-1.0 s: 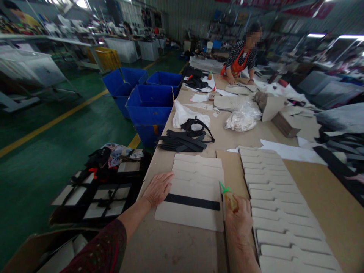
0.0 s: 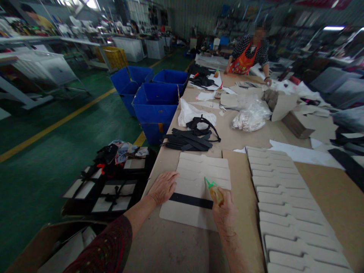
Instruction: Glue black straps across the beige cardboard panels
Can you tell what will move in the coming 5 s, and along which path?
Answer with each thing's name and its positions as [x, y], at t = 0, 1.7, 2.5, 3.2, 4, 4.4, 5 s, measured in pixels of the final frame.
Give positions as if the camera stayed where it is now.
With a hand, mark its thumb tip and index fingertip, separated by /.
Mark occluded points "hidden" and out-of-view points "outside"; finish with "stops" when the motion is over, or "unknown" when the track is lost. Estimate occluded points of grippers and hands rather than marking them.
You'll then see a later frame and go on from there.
yellow glue bottle with green nozzle: [216, 194] [239, 188] [223, 182] [201, 177] [215, 175] [234, 174] [227, 172]
left hand: [175, 184]/[180, 176] [175, 176]/[181, 164] [175, 176]/[181, 165] [175, 177]/[180, 166] stops
right hand: [214, 192]/[217, 189] [239, 186]/[245, 185] [221, 180]/[224, 179] [200, 175]/[202, 173] [214, 172]/[219, 171] [233, 171]/[238, 171] [226, 170]/[230, 169]

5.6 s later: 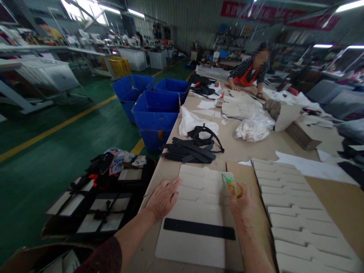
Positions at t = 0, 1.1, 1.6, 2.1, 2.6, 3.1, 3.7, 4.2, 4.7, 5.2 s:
yellow glue bottle with green nozzle: [234, 188] [216, 185] [201, 182] [192, 179] outside hidden hidden hidden hidden hidden
left hand: [177, 193]/[182, 180] [176, 193]/[182, 181] [176, 194]/[183, 181] [176, 193]/[182, 181] [180, 189]/[182, 176] outside outside outside outside outside
right hand: [233, 186]/[236, 184] [216, 183]/[218, 180] [201, 180]/[203, 178] [191, 177]/[194, 175] outside unknown

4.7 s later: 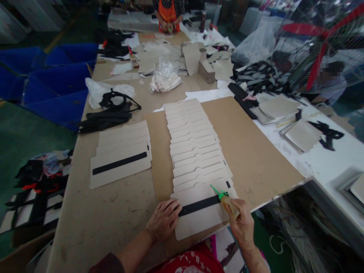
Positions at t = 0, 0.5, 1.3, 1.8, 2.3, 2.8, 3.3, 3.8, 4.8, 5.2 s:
yellow glue bottle with green nozzle: [229, 206] [215, 209] [190, 217] [230, 199] [238, 189] [230, 192] [218, 196] [209, 199] [212, 196] [236, 181]
right hand: [229, 208]/[230, 203] [216, 213]/[216, 207] [192, 219]/[189, 213] [230, 197]/[236, 196] [237, 188]/[242, 186] [229, 193]/[232, 190] [217, 197]/[220, 193] [210, 200]/[210, 196] [212, 195]/[217, 192] [235, 180]/[241, 178]

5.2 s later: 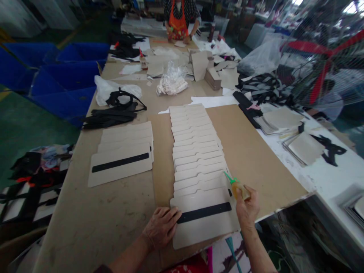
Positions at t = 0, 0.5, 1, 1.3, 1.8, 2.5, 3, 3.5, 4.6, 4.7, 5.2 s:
yellow glue bottle with green nozzle: [239, 190] [232, 191] [222, 193] [215, 194] [201, 201] [213, 192] [234, 180] [226, 181] [196, 190] [194, 191] [197, 191]
left hand: [175, 223]/[183, 214] [175, 223]/[183, 214] [175, 223]/[182, 214] [175, 224]/[182, 214] [176, 225]/[182, 215] [175, 224]/[182, 214] [175, 223]/[183, 214] [175, 224]/[182, 214] [175, 225]/[182, 215] [175, 225]/[182, 215] [171, 222]/[176, 207]
right hand: [238, 189]/[243, 187] [230, 191]/[234, 188] [221, 194]/[224, 191] [214, 195]/[217, 192] [201, 202]/[202, 198] [213, 191]/[217, 188] [233, 178]/[237, 176] [225, 181]/[228, 179] [196, 191]/[197, 187] [195, 192]/[195, 188] [198, 190]/[202, 186]

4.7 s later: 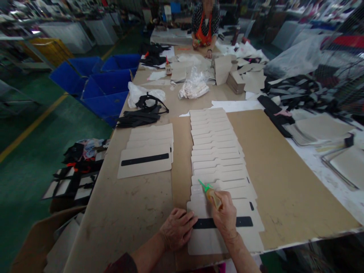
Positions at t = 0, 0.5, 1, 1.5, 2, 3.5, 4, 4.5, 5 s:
yellow glue bottle with green nozzle: [213, 197] [216, 198] [256, 183] [254, 180] [247, 181] [215, 183] [220, 183] [251, 172] [246, 172]
left hand: [191, 229]/[198, 219] [187, 225]/[193, 210] [193, 183]/[199, 175] stops
right hand: [213, 198]/[213, 194] [217, 197]/[221, 193] [256, 182]/[262, 181] [253, 178]/[257, 177] [245, 179]/[249, 178] [214, 183]/[216, 180] [221, 180]/[225, 179] [250, 169]/[256, 169] [244, 170]/[248, 170]

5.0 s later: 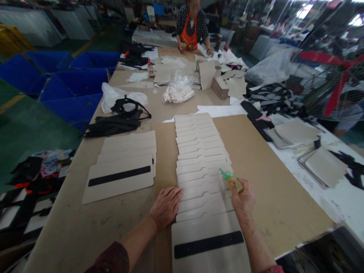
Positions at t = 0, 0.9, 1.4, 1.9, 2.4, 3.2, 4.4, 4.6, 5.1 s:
yellow glue bottle with green nozzle: [234, 184] [214, 187] [198, 192] [218, 183] [235, 174] [222, 178] [196, 185] [219, 176] [233, 169]
right hand: [233, 182]/[236, 180] [212, 186]/[215, 183] [197, 191]/[198, 188] unknown

